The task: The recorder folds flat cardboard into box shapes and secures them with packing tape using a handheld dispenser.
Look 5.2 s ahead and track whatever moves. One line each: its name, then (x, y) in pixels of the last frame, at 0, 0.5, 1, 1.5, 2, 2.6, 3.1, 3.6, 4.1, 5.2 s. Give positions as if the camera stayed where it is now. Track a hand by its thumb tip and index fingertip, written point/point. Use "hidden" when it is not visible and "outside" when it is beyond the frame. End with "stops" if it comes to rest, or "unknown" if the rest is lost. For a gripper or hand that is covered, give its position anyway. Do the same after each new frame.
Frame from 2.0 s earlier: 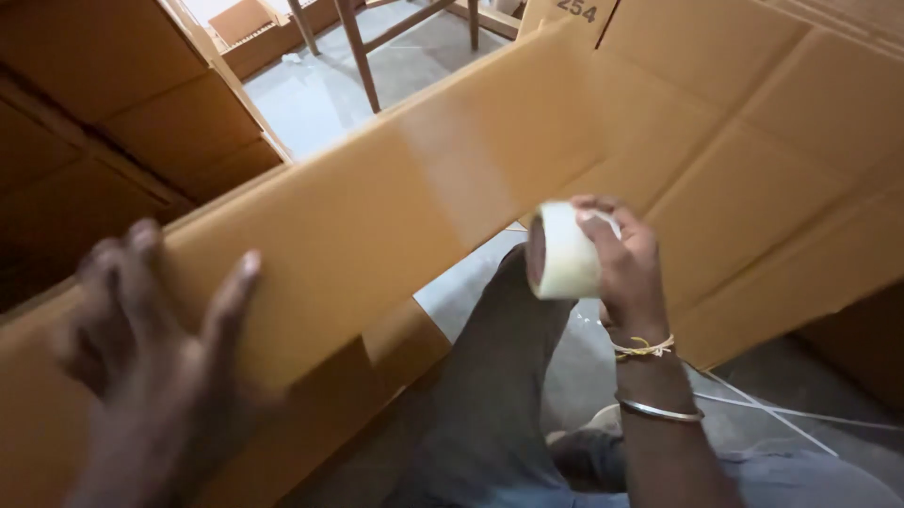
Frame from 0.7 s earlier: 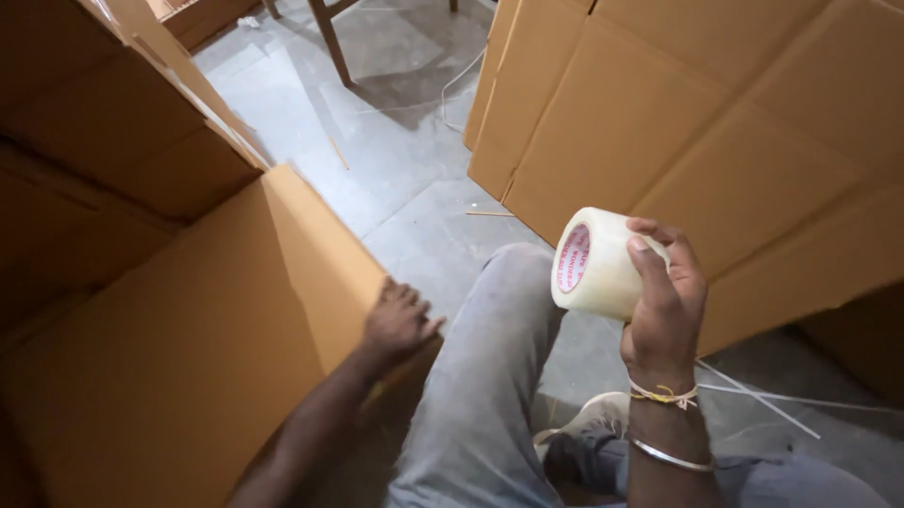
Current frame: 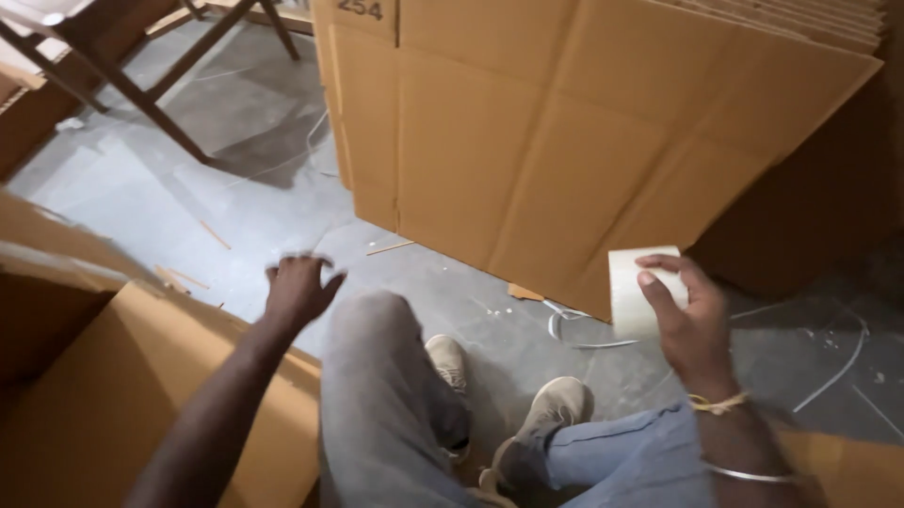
roll of clear packing tape: (644, 292) (652, 282) (699, 274) (839, 253) (586, 81) (745, 120) (758, 188) (731, 188) (732, 179) (834, 304)
brown cardboard box marked 254: (551, 148) (603, 117) (583, 134) (488, 190) (425, 202) (497, 233) (500, 269) (491, 278) (511, 268) (504, 220)
left hand: (347, 278)/(334, 268) (599, 58)/outside (564, 83)/(566, 20) (505, 166)/(499, 118) (462, 215)/(470, 166) (387, 249)/(384, 241) (320, 186)/(260, 135) (306, 217)/(301, 202) (386, 220)/(376, 188) (782, 226)/(743, 216)
right hand: (637, 281)/(635, 267) (647, 278)/(642, 264) (694, 275)/(693, 262) (827, 282)/(861, 256) (510, 178)/(537, 94) (642, 205)/(675, 139) (657, 265)/(685, 203) (636, 267)/(663, 204) (683, 222)/(715, 168) (805, 336)/(823, 270)

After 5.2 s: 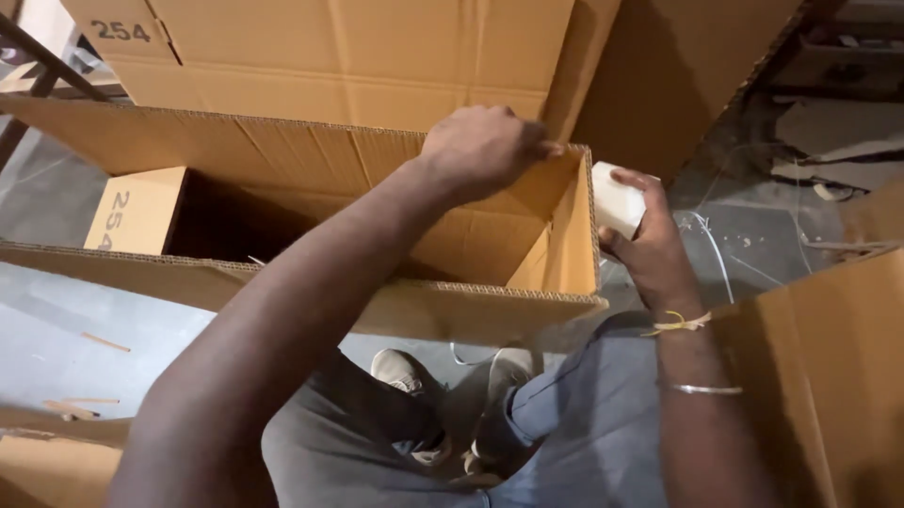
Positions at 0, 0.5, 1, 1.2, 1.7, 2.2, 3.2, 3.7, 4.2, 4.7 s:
roll of clear packing tape: (619, 202) (608, 215) (592, 230) (572, 234) (641, 217) (596, 218) (470, 222) (320, 89) (353, 116) (372, 157)
brown cardboard box marked 254: (339, 219) (326, 218) (328, 229) (302, 239) (371, 245) (347, 252) (370, 253) (377, 276) (353, 284) (362, 282)
left hand: (557, 153)/(537, 154) (561, 136)/(532, 138) (543, 124)/(521, 133) (514, 164)/(498, 140) (285, 318)/(233, 306) (319, 260)/(259, 250) (177, 248)/(165, 261) (186, 264)/(167, 259) (180, 276)/(176, 270) (186, 277)/(182, 276)
right hand: (600, 234)/(611, 178) (559, 219)/(598, 183) (496, 251)/(559, 200) (480, 256)/(537, 210) (581, 240)/(636, 202) unknown

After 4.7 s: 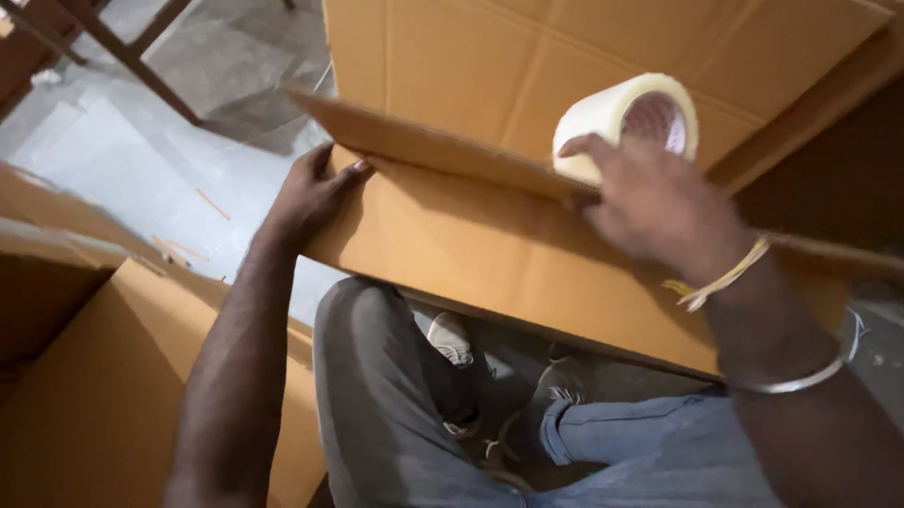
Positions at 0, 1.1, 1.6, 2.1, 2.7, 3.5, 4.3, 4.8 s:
roll of clear packing tape: (626, 130) (737, 235) (893, 284) outside outside (777, 204) (822, 213) (820, 316)
brown cardboard box marked 254: (530, 247) (637, 251) (626, 246) (645, 249) (624, 245) (613, 232) (632, 225) (632, 225)
left hand: (364, 170)/(352, 166) (563, 322)/(634, 212) (565, 327)/(631, 219) (561, 322)/(632, 220) (559, 320)/(621, 217) (552, 320)/(618, 224) (839, 162)/(819, 120) (854, 205)/(813, 213)
right hand: (578, 211)/(571, 154) (769, 227)/(755, 212) (824, 255)/(833, 252) (855, 302)/(860, 293) (903, 287)/outside (734, 210)/(737, 202) (895, 204)/(885, 181) (897, 306)/outside

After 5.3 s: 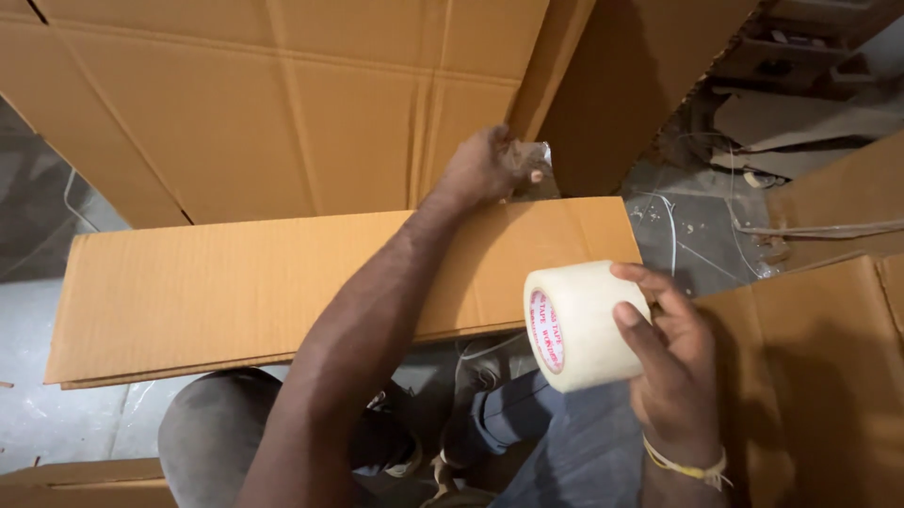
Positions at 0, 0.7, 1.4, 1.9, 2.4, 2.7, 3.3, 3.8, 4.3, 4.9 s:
roll of clear packing tape: (585, 325) (581, 321) (582, 320) (569, 295) (549, 284) (556, 307) (536, 307) (518, 313) (508, 347) (526, 359)
brown cardboard box marked 254: (346, 286) (350, 281) (380, 268) (363, 272) (342, 283) (343, 275) (349, 264) (347, 255) stops
left hand: (538, 175)/(517, 144) (526, 195)/(503, 182) (568, 177)/(551, 201) (506, 245)/(480, 162) (469, 318)/(482, 178) (469, 306)/(484, 168) (480, 291)/(478, 156) (575, 285)/(560, 235) (560, 324)/(542, 312) (547, 315)/(535, 306)
right hand: (620, 311)/(616, 272) (614, 301)/(614, 276) (608, 306)/(611, 281) (593, 276)/(596, 253) (570, 233)/(567, 235) (552, 249)/(567, 251) (556, 291)/(561, 287) (533, 293)/(539, 288) (543, 323)/(552, 289) (534, 328)/(540, 325)

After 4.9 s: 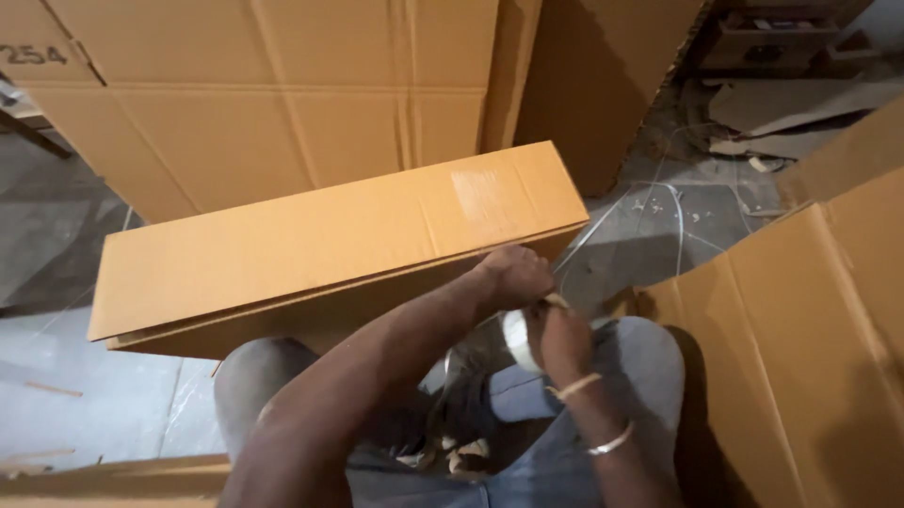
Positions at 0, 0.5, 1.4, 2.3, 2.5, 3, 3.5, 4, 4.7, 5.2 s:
roll of clear packing tape: (525, 339) (524, 375) (487, 293) (483, 307) (487, 272) (412, 305) (331, 386) (300, 351) (328, 342) (336, 344)
brown cardboard box marked 254: (346, 251) (346, 251) (337, 257) (347, 239) (394, 215) (403, 210) stops
left hand: (537, 293)/(527, 287) (521, 288)/(530, 285) (481, 207)/(439, 156) (115, 270)/(88, 300) (171, 255)/(156, 271) (297, 263)/(230, 208) (258, 214)/(258, 221) (265, 172)/(240, 155) (309, 168)/(290, 147) (316, 187)/(296, 178)
right hand: (530, 308)/(538, 306) (533, 350)/(514, 350) (503, 280)/(518, 274) (497, 295)/(506, 278) (506, 272)/(517, 247) (487, 284)/(439, 256) (332, 388)/(356, 301) (306, 346)/(308, 310) (337, 337)/(344, 324) (342, 331)/(352, 317)

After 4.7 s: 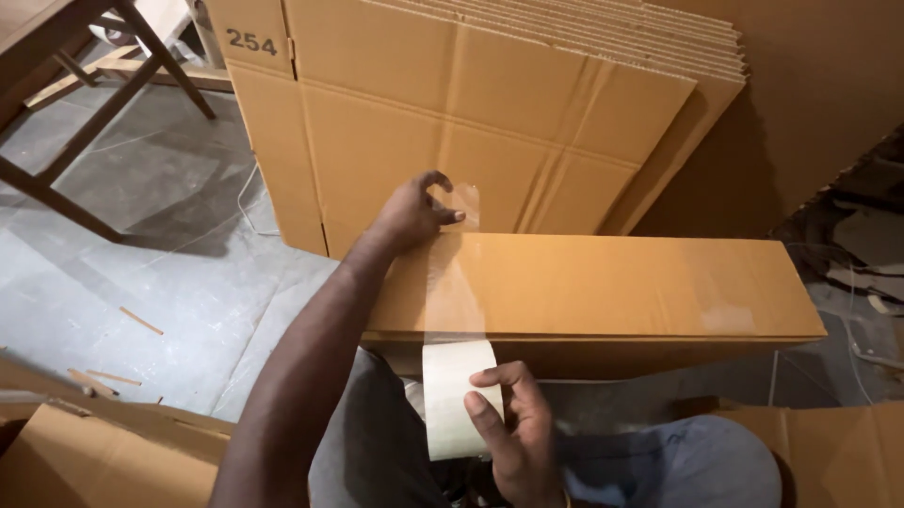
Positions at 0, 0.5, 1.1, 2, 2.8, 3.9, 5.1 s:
roll of clear packing tape: (462, 399) (459, 398) (467, 399) (479, 407) (459, 429) outside (458, 377)
brown cardboard box marked 254: (586, 296) (586, 296) (610, 301) (614, 325) (610, 325) (610, 325) (604, 313)
left hand: (464, 215)/(450, 189) (458, 229)/(438, 215) (495, 229)/(493, 225) (437, 402)/(445, 279) (527, 441)/(527, 407) (497, 382)/(488, 379) (509, 272)/(480, 222)
right hand: (473, 397)/(479, 385) (469, 388)/(478, 375) (467, 380)/(490, 395) (481, 388)/(500, 397) (483, 402)/(498, 388) (468, 466)/(468, 470) (478, 366)/(488, 359)

